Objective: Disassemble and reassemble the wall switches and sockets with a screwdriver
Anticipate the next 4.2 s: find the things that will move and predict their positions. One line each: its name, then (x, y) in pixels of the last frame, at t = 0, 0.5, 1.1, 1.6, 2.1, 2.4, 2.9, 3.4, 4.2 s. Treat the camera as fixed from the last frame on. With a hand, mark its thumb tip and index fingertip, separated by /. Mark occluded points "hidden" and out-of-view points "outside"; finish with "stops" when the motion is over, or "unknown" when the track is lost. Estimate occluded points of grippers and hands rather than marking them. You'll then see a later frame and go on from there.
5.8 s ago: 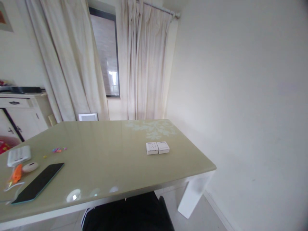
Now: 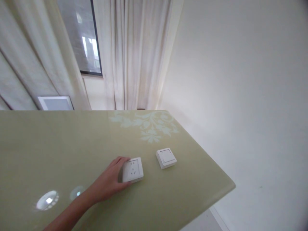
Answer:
white square socket cover frame: (133, 169) (105, 174) (121, 147) (118, 142) stops
dark socket module with white face: (133, 168) (113, 178) (113, 185) (107, 180) stops
white socket back box: (134, 175) (114, 183) (113, 186) (107, 181) stops
green-handled screwdriver: hidden (123, 155) (129, 140) (131, 144) (124, 141) (121, 147) (121, 149) (113, 152) (116, 153)
left hand: (129, 182)/(132, 161) (106, 187)/(104, 165) (106, 201)/(103, 166) (101, 193)/(100, 168) stops

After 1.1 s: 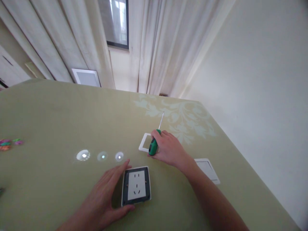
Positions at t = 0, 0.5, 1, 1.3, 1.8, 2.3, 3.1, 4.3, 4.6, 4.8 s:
dark socket module with white face: (137, 185) (130, 177) (130, 176) (130, 176) (130, 176) (130, 176) (132, 178) (134, 182) stops
white socket back box: (137, 187) (130, 179) (130, 178) (130, 178) (130, 178) (130, 178) (132, 180) (134, 184) stops
green-handled screwdriver: (157, 136) (164, 148) (161, 149) (156, 156) (156, 159) (148, 168) (152, 170) (155, 180) (159, 169) (157, 176)
left hand: (127, 198)/(127, 162) (123, 190)/(123, 161) (123, 190)/(124, 161) (123, 189)/(124, 160) (123, 189)/(124, 161) (124, 189)/(124, 161) (125, 192)/(126, 163) (126, 196)/(128, 166) stops
right hand: (150, 154)/(152, 140) (151, 153)/(153, 141) (153, 149)/(156, 150) (146, 159)/(152, 158) (145, 166)/(151, 162) (144, 178)/(138, 163) (147, 170)/(151, 169) (151, 177)/(156, 180) (153, 170)/(159, 171) (153, 177)/(153, 175)

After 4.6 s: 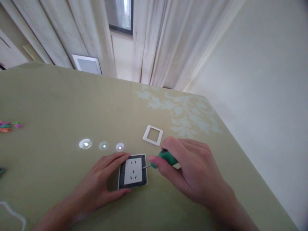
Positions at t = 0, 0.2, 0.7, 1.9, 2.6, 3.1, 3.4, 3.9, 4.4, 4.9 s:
white square socket cover frame: (153, 135) (153, 135) (153, 135) (153, 135) (153, 135) (136, 130) (123, 130) stops
dark socket module with white face: (133, 171) (134, 172) (134, 171) (134, 172) (145, 174) (162, 192) (160, 190) (138, 174) (136, 172) (140, 174)
white socket back box: (133, 173) (134, 173) (134, 173) (134, 173) (145, 176) (163, 195) (160, 192) (138, 175) (136, 173) (140, 176)
green-handled screwdriver: (162, 159) (159, 166) (162, 155) (158, 166) (172, 173) (179, 184) (172, 172) (166, 161) (163, 164) (171, 167)
left hand: (125, 183)/(128, 156) (125, 183)/(128, 155) (125, 183)/(129, 155) (125, 185)/(129, 156) (142, 176)/(146, 155) (135, 135)/(135, 135) (128, 153)/(131, 141) (134, 181)/(139, 156) (135, 183)/(140, 156) (131, 187)/(140, 156)
right hand: (155, 159)/(162, 162) (156, 167)/(156, 165) (158, 153)/(161, 154) (163, 165)/(147, 148) (169, 173)/(164, 172) (160, 200)/(167, 168) (166, 180)/(166, 172) (163, 161)/(158, 155) (163, 169)/(159, 156) (170, 161)/(171, 163)

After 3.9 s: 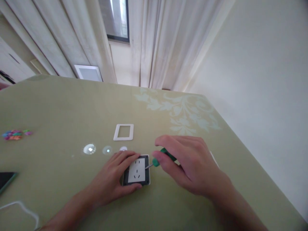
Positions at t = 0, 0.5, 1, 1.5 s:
dark socket module with white face: (137, 171) (135, 169) (138, 170) (144, 172)
white socket back box: (137, 172) (135, 171) (138, 172) (143, 174)
green-handled screwdriver: (162, 157) (159, 160) (166, 161) (152, 166)
left hand: (136, 181)/(140, 156) (137, 183)/(141, 156) (134, 187)/(140, 156) (142, 191)/(146, 159)
right hand: (159, 157)/(154, 152) (160, 165)/(155, 153) (165, 156)/(166, 158) (152, 163)/(153, 166)

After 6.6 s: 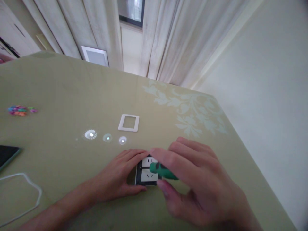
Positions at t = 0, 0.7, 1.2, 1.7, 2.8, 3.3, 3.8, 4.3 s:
dark socket module with white face: (149, 170) (149, 170) (150, 174) (149, 174) (148, 175) (144, 175) (140, 176) (141, 175)
white socket back box: (148, 171) (148, 171) (148, 175) (149, 176) (148, 177) (145, 176) (142, 176) (142, 177)
green-handled screwdriver: (160, 169) (155, 166) (143, 179) (152, 165) (155, 168) (181, 152) (175, 158) (173, 160)
left hand: (144, 184)/(151, 155) (143, 185)/(152, 155) (141, 166)/(139, 168) (145, 170)/(148, 175) (146, 167)/(137, 166) (138, 189)/(148, 161) (135, 189)/(144, 164) (137, 189)/(145, 160)
right hand: (161, 174)/(154, 164) (164, 175)/(144, 155) (151, 184)/(134, 167) (143, 178)/(138, 147) (141, 182)/(139, 149) (171, 149)/(170, 129) (160, 159)/(156, 136) (158, 162)/(154, 138)

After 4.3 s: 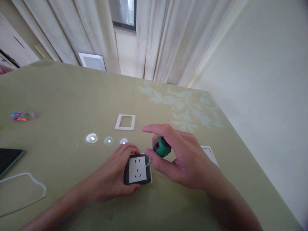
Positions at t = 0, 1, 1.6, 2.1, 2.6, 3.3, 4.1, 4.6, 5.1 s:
dark socket module with white face: (138, 170) (134, 173) (135, 174) (134, 175) (133, 172) (134, 174) (135, 175) (134, 178) (123, 156)
white socket back box: (139, 171) (135, 177) (135, 177) (134, 178) (134, 173) (136, 175) (136, 177) (135, 177) (133, 177)
green-handled screwdriver: (160, 149) (159, 163) (159, 163) (161, 167) (163, 162) (163, 159) (163, 159) (166, 159) (179, 148)
left hand: (135, 183)/(141, 156) (144, 165)/(144, 170) (144, 163)/(145, 168) (146, 165)/(144, 169) (132, 183)/(142, 159) (134, 183)/(143, 165) (135, 184)/(145, 161) (131, 191)/(144, 164) (121, 151)/(131, 134)
right hand: (147, 152)/(143, 131) (142, 165)/(135, 154) (140, 165)/(135, 157) (140, 167)/(137, 157) (142, 163)/(140, 148) (146, 158)/(142, 145) (146, 156)/(141, 146) (150, 155)/(143, 146) (183, 125)/(185, 122)

